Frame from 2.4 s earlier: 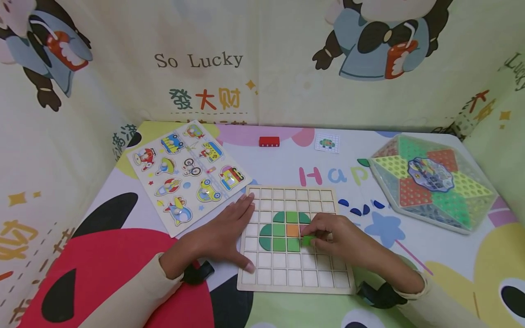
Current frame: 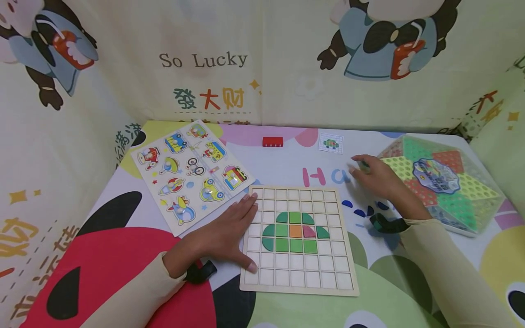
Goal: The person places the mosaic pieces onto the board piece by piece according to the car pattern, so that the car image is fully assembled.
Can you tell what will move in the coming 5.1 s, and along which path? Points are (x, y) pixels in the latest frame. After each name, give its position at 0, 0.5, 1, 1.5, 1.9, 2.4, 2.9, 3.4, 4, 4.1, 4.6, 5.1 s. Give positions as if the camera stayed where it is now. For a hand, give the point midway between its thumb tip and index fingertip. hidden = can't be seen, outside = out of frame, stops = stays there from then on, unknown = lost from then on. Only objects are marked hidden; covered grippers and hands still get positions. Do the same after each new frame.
dark green quarter-circle tile: (363, 165) (355, 171) (353, 177) (356, 175) (358, 178) (352, 188) (337, 201) (329, 220) (323, 246) stops
right hand: (352, 163) (353, 171) (350, 180) (356, 177) (358, 176) (350, 186) (339, 201) (331, 220) (324, 247) (324, 248) (322, 250) (325, 244)

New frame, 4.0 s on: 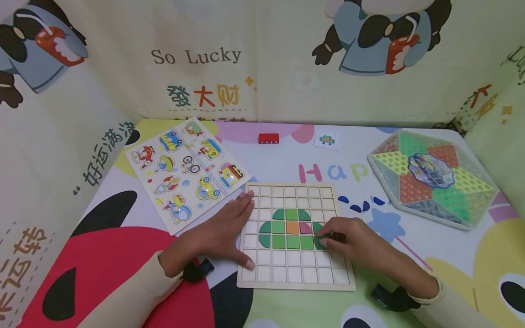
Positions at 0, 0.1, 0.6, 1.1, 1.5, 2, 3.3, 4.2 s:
blue semicircle tile: (343, 200) (343, 200) (343, 200) (343, 200) (343, 201) (343, 198) (333, 202) (312, 240)
right hand: (320, 243) (320, 245) (319, 246) (321, 241) (341, 206) (344, 199) (336, 205) (312, 244)

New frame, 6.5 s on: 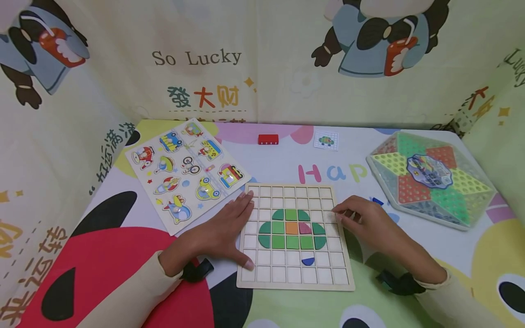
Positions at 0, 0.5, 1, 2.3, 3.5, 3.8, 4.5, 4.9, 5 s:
blue semicircle tile: (354, 208) (354, 207) (353, 208) (316, 233) (307, 255) stops
right hand: (337, 218) (354, 207) (355, 212) (319, 237) (306, 256) (310, 246) (355, 219) (368, 210) (368, 210)

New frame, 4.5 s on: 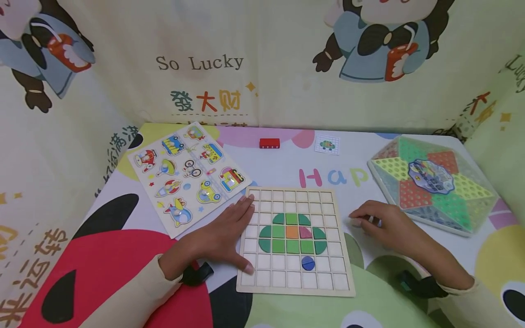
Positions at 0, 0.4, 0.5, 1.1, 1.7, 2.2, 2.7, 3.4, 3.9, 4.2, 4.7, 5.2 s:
blue semicircle tile: (366, 213) (366, 213) (367, 213) (369, 215) (362, 214) (335, 220) (301, 235) (286, 253) (275, 264) stops
right hand: (356, 223) (369, 214) (369, 214) (369, 220) (364, 218) (336, 224) (303, 239) (282, 260) (272, 268) (271, 269) (273, 269) (290, 252)

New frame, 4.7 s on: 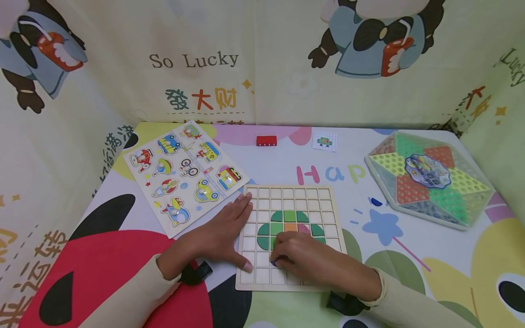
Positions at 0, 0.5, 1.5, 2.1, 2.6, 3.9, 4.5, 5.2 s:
blue semicircle tile: (376, 202) (376, 202) hidden (376, 203) (375, 207) (361, 209) (315, 221) (276, 251)
right hand: (272, 267) (288, 249) (363, 208) (378, 206) (372, 212) (364, 211) (313, 226) (275, 255)

